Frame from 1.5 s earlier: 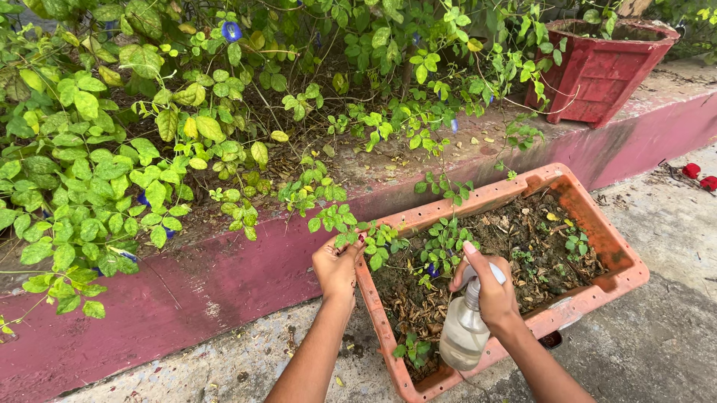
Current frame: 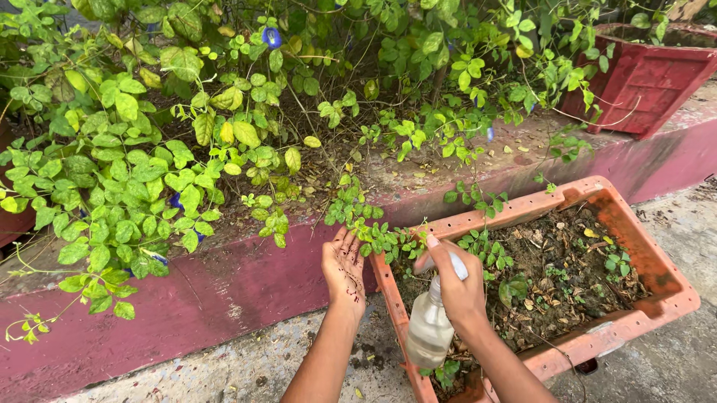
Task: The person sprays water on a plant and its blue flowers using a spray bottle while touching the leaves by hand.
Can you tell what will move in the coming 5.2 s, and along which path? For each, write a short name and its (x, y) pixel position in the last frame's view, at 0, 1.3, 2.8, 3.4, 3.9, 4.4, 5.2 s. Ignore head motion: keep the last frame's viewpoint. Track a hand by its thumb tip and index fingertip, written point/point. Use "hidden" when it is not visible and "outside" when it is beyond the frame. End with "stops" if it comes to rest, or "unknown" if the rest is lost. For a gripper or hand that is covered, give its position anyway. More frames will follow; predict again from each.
clear spray bottle with white nozzle: (431, 320) (431, 315) (115, 269) (47, 261) (73, 295) (56, 325) (24, 340)
left hand: (337, 241)/(345, 226) (327, 244)/(342, 227) (135, 208)/(96, 177) (34, 193)/(43, 176) (61, 209)/(78, 229) (48, 233)/(73, 239) (10, 249)/(46, 253)
right hand: (435, 244)/(421, 268) (436, 245)/(421, 272) (103, 133)/(152, 114) (177, 239)/(165, 193) (175, 240)/(161, 191) (160, 246)/(146, 191) (138, 288)/(78, 245)

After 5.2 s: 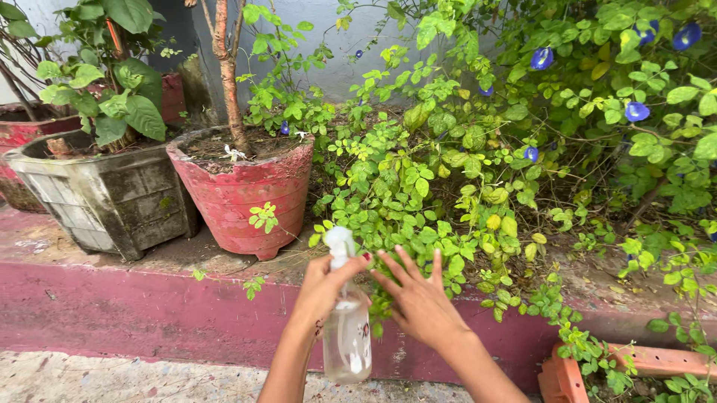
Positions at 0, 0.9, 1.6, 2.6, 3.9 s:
clear spray bottle with white nozzle: (346, 319) (353, 333) (331, 339) (335, 340) (365, 307)
left hand: (361, 261)/(361, 266) (360, 278)/(364, 283) (343, 280)/(346, 273) (350, 282)/(347, 288) (377, 257)/(349, 242)
right hand: (394, 308)/(370, 266) (407, 314)/(384, 270) (396, 312)/(379, 271) (391, 314)/(378, 271) (358, 333)/(361, 246)

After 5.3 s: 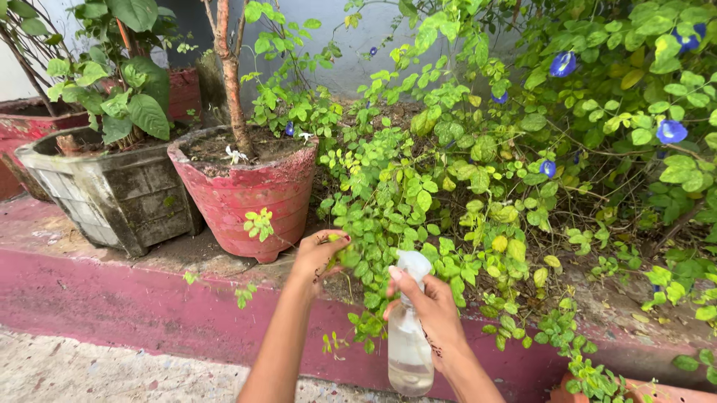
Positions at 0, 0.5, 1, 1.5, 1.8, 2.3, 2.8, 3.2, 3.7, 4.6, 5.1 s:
clear spray bottle with white nozzle: (410, 336) (411, 361) (400, 356) (403, 360) (402, 358) (406, 360) (402, 354) (399, 342) (397, 348) (416, 363) (426, 380)
left hand: (345, 240)/(347, 237) (319, 254)/(348, 253) (304, 251)/(351, 251) (299, 250)/(348, 252) (297, 252)/(347, 252) (345, 277)/(344, 257) (342, 266)/(349, 255) (345, 241)/(347, 235) (354, 239)/(353, 237) (353, 266)/(334, 269) (356, 274)/(350, 274)
right hand: (396, 273)/(390, 284) (383, 310)/(385, 291) (373, 301)/(378, 307) (380, 308)/(381, 307) (386, 301)/(386, 302) (398, 291)/(398, 302) (390, 292)/(392, 276) (374, 296)/(388, 299) (381, 298)/(383, 294) (397, 297)/(399, 302) (402, 317)/(407, 322)

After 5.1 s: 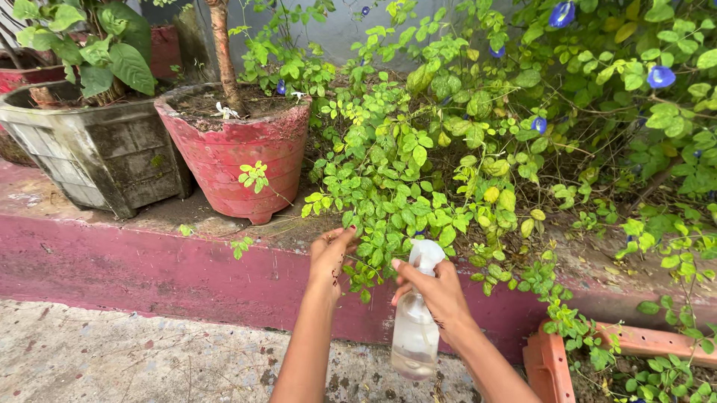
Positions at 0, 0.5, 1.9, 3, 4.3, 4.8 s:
clear spray bottle with white nozzle: (417, 321) (423, 343) (424, 377) (409, 385) (447, 326) (430, 323)
left hand: (351, 229)/(346, 230) (345, 230)/(366, 257) (369, 254)/(378, 259) (365, 254)/(378, 260) (390, 238)/(381, 215) (380, 257)/(388, 243)
right hand: (396, 264)/(400, 270) (394, 292)/(406, 304) (393, 325)/(408, 337) (373, 337)/(388, 327) (434, 269)/(439, 272) (436, 262)/(429, 268)

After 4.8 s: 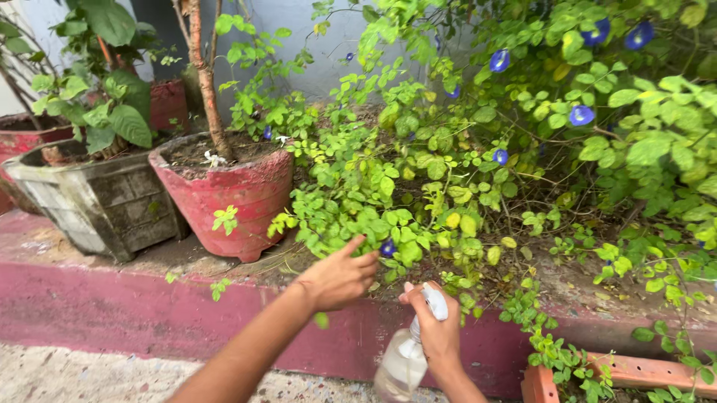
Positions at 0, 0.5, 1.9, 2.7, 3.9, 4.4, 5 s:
clear spray bottle with white nozzle: (407, 353) (377, 338) (374, 337) (379, 332) (374, 355) (376, 355) (363, 355)
left hand: (360, 287)/(368, 273) (338, 248)/(354, 201) (317, 247)/(331, 202) (318, 255)/(331, 214) (315, 267)/(329, 225) (319, 278)/(347, 247) (274, 253)/(271, 232)
right hand: (411, 290)/(405, 297) (403, 267)/(392, 286) (428, 265)/(402, 288) (446, 269)/(416, 287) (402, 278)/(385, 304) (392, 279)/(382, 307) (374, 277)/(359, 299)

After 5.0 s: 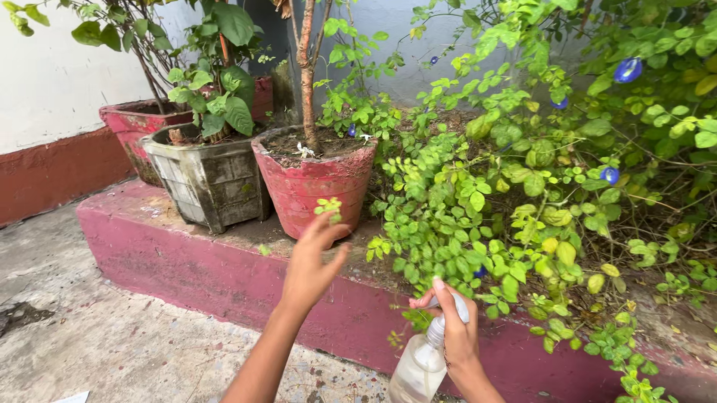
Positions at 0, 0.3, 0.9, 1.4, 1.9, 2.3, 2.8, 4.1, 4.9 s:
clear spray bottle with white nozzle: (423, 360) (408, 360) (385, 370) (371, 372) (379, 378) (377, 379) (369, 371) (354, 379) (358, 378)
left hand: (347, 246)/(346, 227) (259, 260)/(248, 263) (321, 268)/(321, 260) (333, 278)/(328, 274) (331, 278)/(329, 271) (331, 278)/(333, 266) (329, 277)/(336, 267) (323, 287)/(330, 279) (323, 284)/(331, 278)
right hand: (442, 284)/(424, 304) (414, 289)/(400, 310) (389, 307)/(377, 340) (375, 308)/(367, 333) (390, 303)/(380, 336) (385, 302)/(376, 336) (378, 292)/(364, 319) (361, 295)/(349, 329) (369, 292)/(353, 330)

